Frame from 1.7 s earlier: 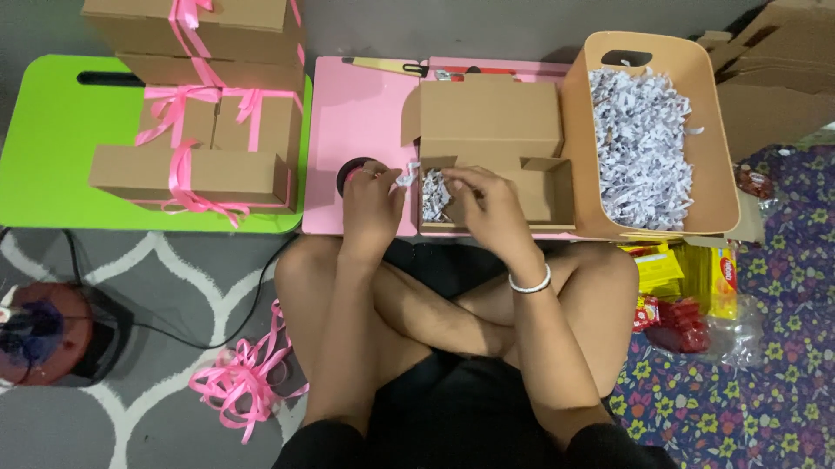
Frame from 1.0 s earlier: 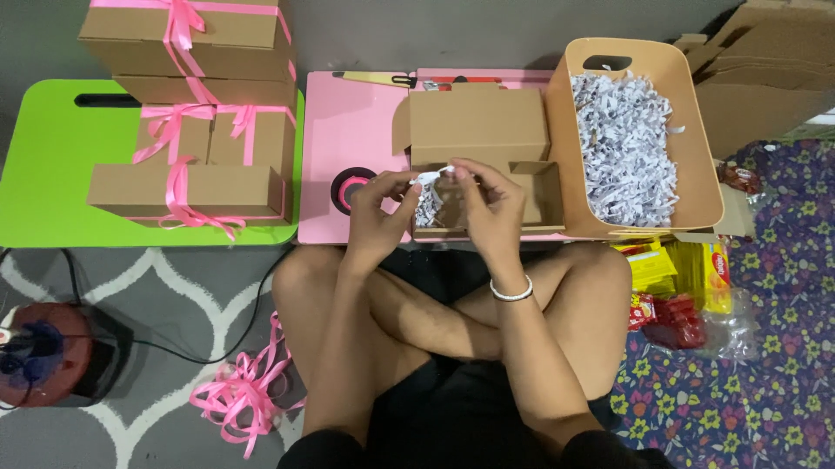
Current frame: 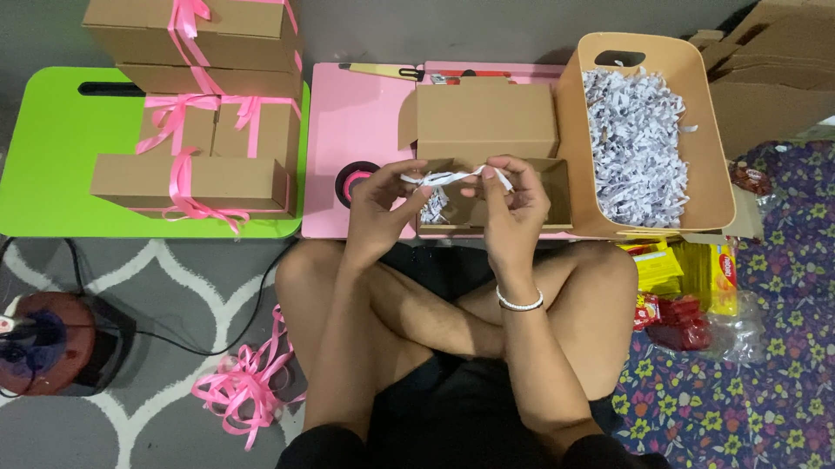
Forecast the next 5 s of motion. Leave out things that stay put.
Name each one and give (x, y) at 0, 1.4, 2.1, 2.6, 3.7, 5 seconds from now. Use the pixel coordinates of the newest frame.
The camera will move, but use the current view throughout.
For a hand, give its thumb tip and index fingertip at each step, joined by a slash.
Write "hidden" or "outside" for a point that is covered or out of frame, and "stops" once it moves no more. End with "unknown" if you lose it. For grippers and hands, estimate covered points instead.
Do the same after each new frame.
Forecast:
white shredded paper strip: hidden hidden hidden hidden (490, 185) (496, 218)
left hand: (436, 192)/(427, 159) (576, 202)/(514, 144) (433, 191)/(419, 149) (402, 194)/(394, 172) (401, 196)/(399, 183) (502, 242)/(505, 237)
right hand: (491, 169)/(491, 164) (503, 218)/(461, 185) (432, 266)/(431, 235) (440, 197)/(429, 181) (473, 192)/(487, 162) (511, 199)/(494, 203)

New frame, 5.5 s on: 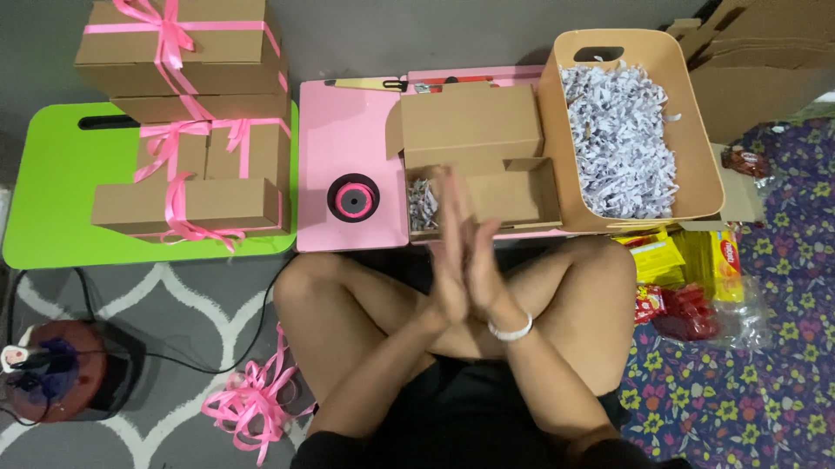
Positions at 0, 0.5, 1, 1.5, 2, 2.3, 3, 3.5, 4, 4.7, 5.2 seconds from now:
white shredded paper strip: (675, 117) (675, 117) (675, 117) (675, 117) (665, 108) (660, 104) (478, 204) (474, 203) (483, 187) (491, 235) hidden
left hand: (461, 226)/(464, 180) (363, 198)/(358, 163) (383, 173)/(382, 171) (406, 185)/(402, 170) (410, 186)/(405, 172) (404, 188)/(403, 176) (472, 215)/(473, 167) (455, 206)/(451, 192) (480, 243)/(487, 194) (494, 307)/(479, 192) (398, 236)/(404, 176)
right hand: (523, 188)/(482, 165) (417, 288)/(406, 226) (439, 182)/(434, 200) (522, 148)/(521, 133) (661, 107)/(679, 94) (660, 114)/(678, 105) (494, 214)/(486, 188) (498, 203)/(495, 192) (482, 204)/(486, 183) (521, 191)/(487, 147) (463, 324)/(435, 250)

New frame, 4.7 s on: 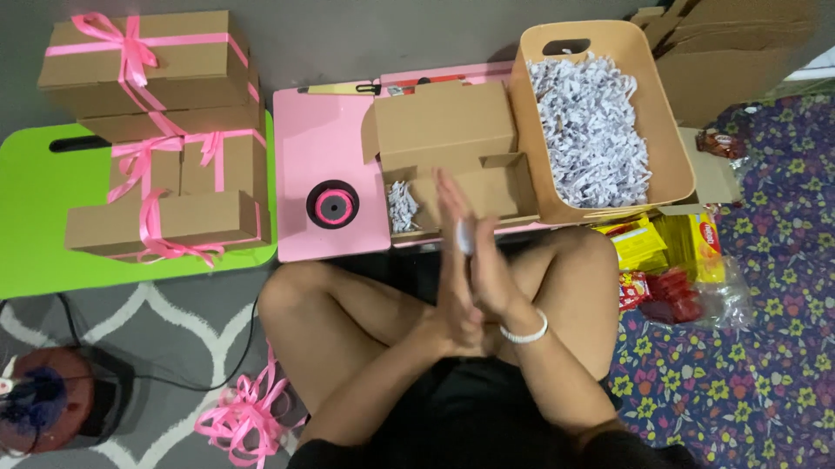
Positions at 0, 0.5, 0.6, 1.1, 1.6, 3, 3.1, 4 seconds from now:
white shredded paper strip: (465, 237) hidden hidden hidden (388, 196) hidden hidden hidden
white shredded paper strip: hidden hidden hidden hidden hidden (608, 103) (614, 106) (455, 182)
left hand: (472, 307)/(455, 196) (379, 244)/(382, 184) (356, 242)/(359, 175) (352, 188)/(361, 185) (385, 195)/(382, 185) (385, 192)/(382, 185) (388, 194)/(384, 186) (431, 170)/(445, 116)
right hand: (495, 192)/(461, 151) (444, 326)/(416, 254) (441, 319)/(408, 270) (443, 235)/(441, 241) (398, 201)/(394, 193) (620, 121)/(617, 96) (639, 103)/(637, 88) (476, 193)/(464, 178)

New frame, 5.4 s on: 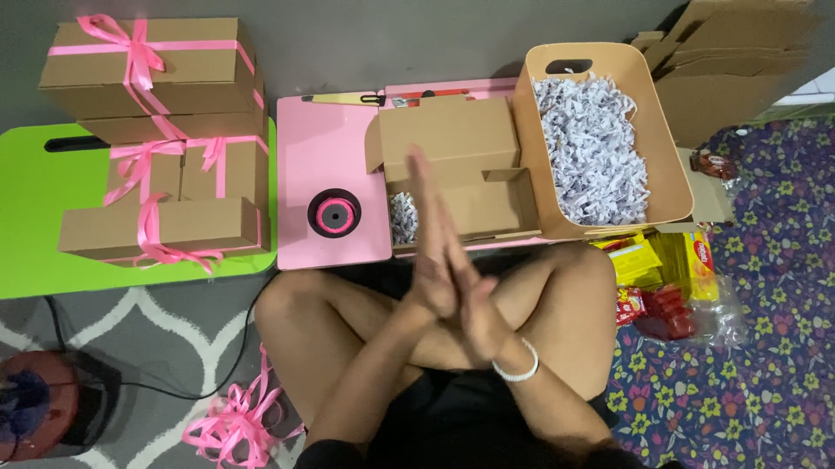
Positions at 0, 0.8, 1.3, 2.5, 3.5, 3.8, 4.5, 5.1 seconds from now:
white shredded paper strip: hidden hidden hidden (618, 110) (531, 168) (500, 189) (439, 197) (454, 194)
left hand: (430, 269)/(415, 156) (398, 180)/(398, 169) (394, 185)/(389, 175) (401, 184)/(399, 178) (408, 211)/(429, 168) (479, 248)/(499, 193) (440, 206)/(430, 179) (450, 201)/(444, 184)
right hand: (473, 264)/(437, 209) (453, 217)/(442, 217) (425, 199)/(422, 179) (618, 104)/(624, 93) (428, 275)/(419, 193) (540, 159)/(507, 114) (454, 201)/(446, 192) (462, 197)/(459, 188)

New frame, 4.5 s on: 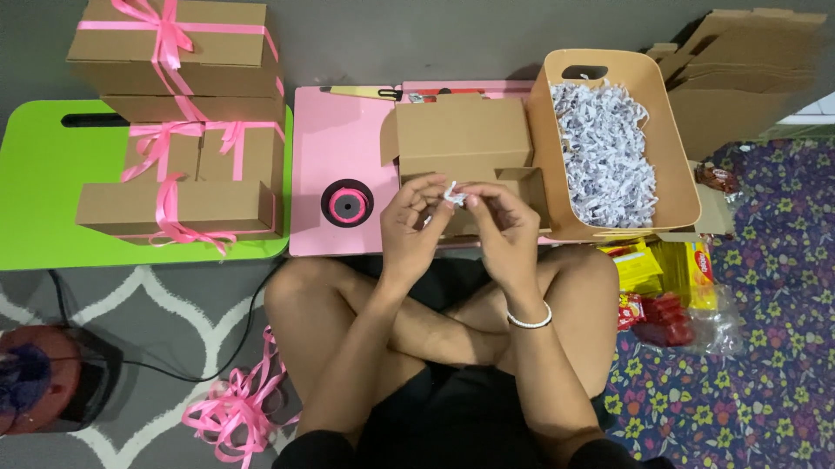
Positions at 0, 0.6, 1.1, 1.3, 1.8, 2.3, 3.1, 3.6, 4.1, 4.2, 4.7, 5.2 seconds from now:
white shredded paper strip: (453, 195) (467, 193) (455, 185) (456, 190) (460, 190) (436, 180) (379, 157) (396, 161) (432, 184) (434, 185) (432, 205) (457, 224)
left hand: (452, 205)/(444, 177) (463, 200)/(458, 183) (449, 193)/(447, 174) (443, 190)/(443, 181) (449, 192)/(449, 181) (407, 173)/(402, 163) (370, 162)/(364, 153) (388, 171)/(382, 156) (429, 189)/(426, 174) (425, 185)/(419, 169) (415, 175)/(417, 185) (459, 208)/(445, 232)
right hand: (467, 200)/(460, 191) (475, 196)/(472, 187) (452, 197)/(455, 173) (477, 189)/(467, 184) (477, 191)/(474, 178) (471, 193)/(478, 189) (467, 190)/(458, 174) (445, 197)/(430, 173) (441, 191)/(437, 182) (447, 194)/(444, 190) (440, 225)/(438, 227) (455, 229)/(458, 222)

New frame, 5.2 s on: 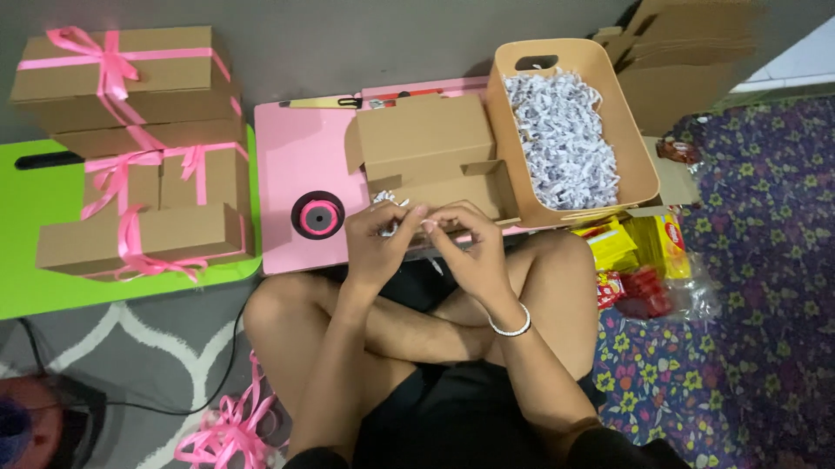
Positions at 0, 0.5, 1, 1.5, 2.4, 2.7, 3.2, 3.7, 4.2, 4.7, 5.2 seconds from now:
white shredded paper strip: (425, 224) (435, 212) (438, 214) (432, 216) (434, 213) (429, 216) (439, 220) (432, 209) stops
left hand: (424, 208)/(414, 233) (442, 220)/(441, 198) (432, 211)/(425, 184) (418, 202)/(408, 176) (418, 200)/(416, 188) (417, 200)/(415, 185) (439, 216)/(437, 209) (427, 205)/(429, 206) (433, 206)/(433, 206) (427, 202)/(431, 205) (429, 212)/(429, 209)
right hand: (424, 229)/(426, 222) (443, 225)/(445, 224) (445, 228)/(444, 221) (445, 231)/(442, 226) (444, 228)/(443, 224) (429, 233)/(436, 216) (441, 215)/(443, 206) (435, 209)/(433, 210) (437, 210)/(440, 199) (435, 206)/(447, 208) (435, 210)/(453, 200)

